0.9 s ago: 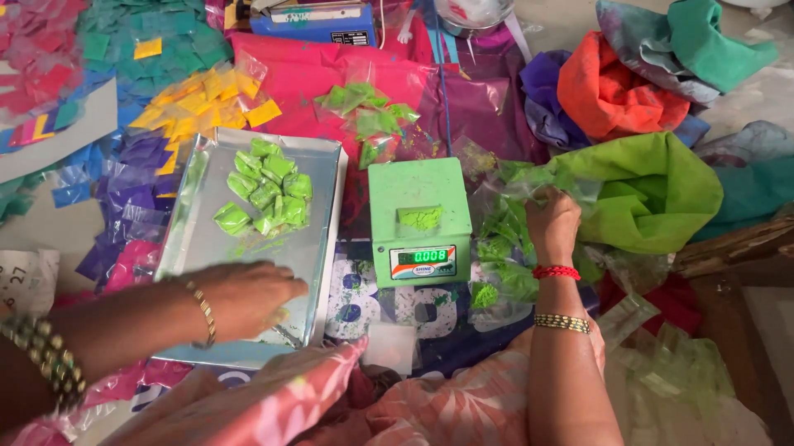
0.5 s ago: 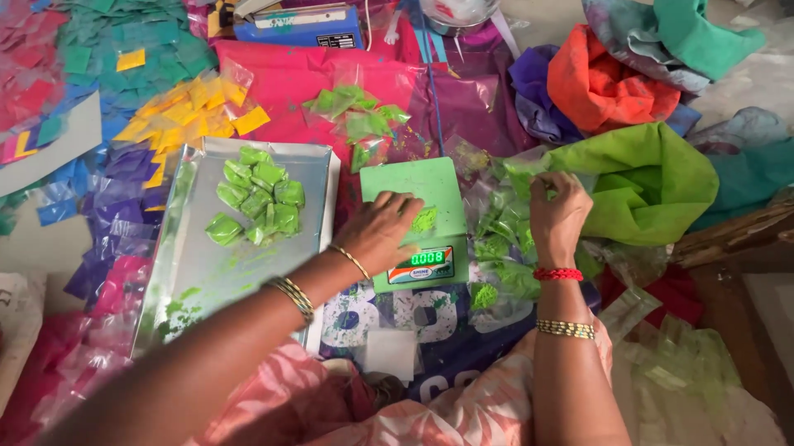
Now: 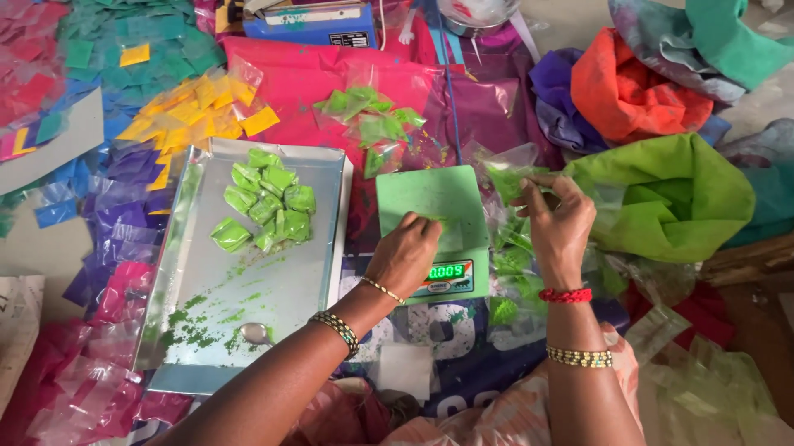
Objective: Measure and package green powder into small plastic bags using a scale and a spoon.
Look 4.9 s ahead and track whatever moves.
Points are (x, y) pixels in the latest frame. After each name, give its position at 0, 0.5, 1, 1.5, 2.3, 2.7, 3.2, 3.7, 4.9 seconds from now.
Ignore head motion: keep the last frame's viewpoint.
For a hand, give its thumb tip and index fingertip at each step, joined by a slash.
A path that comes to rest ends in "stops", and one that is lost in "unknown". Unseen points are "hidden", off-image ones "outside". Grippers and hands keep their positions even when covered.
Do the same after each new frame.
small plastic bag of green powder: (435, 229) hidden hidden hidden (301, 127) stops
small plastic bag of green powder: (506, 181) (421, 209) stops
left hand: (426, 248)/(434, 234) (314, 88)/(312, 84) (305, 95)/(294, 89) (315, 111)/(297, 88) (387, 182)/(390, 168) (392, 197)/(396, 184) (407, 215)/(403, 197) (442, 225)/(451, 199) outside
right hand: (525, 181)/(525, 179) (437, 221)/(433, 206) (535, 196)/(535, 183) (554, 224)/(583, 207) (553, 226)/(571, 222) (537, 234)/(551, 243) (534, 232)/(541, 235) (547, 206)/(561, 210) (297, 320)/(288, 324)

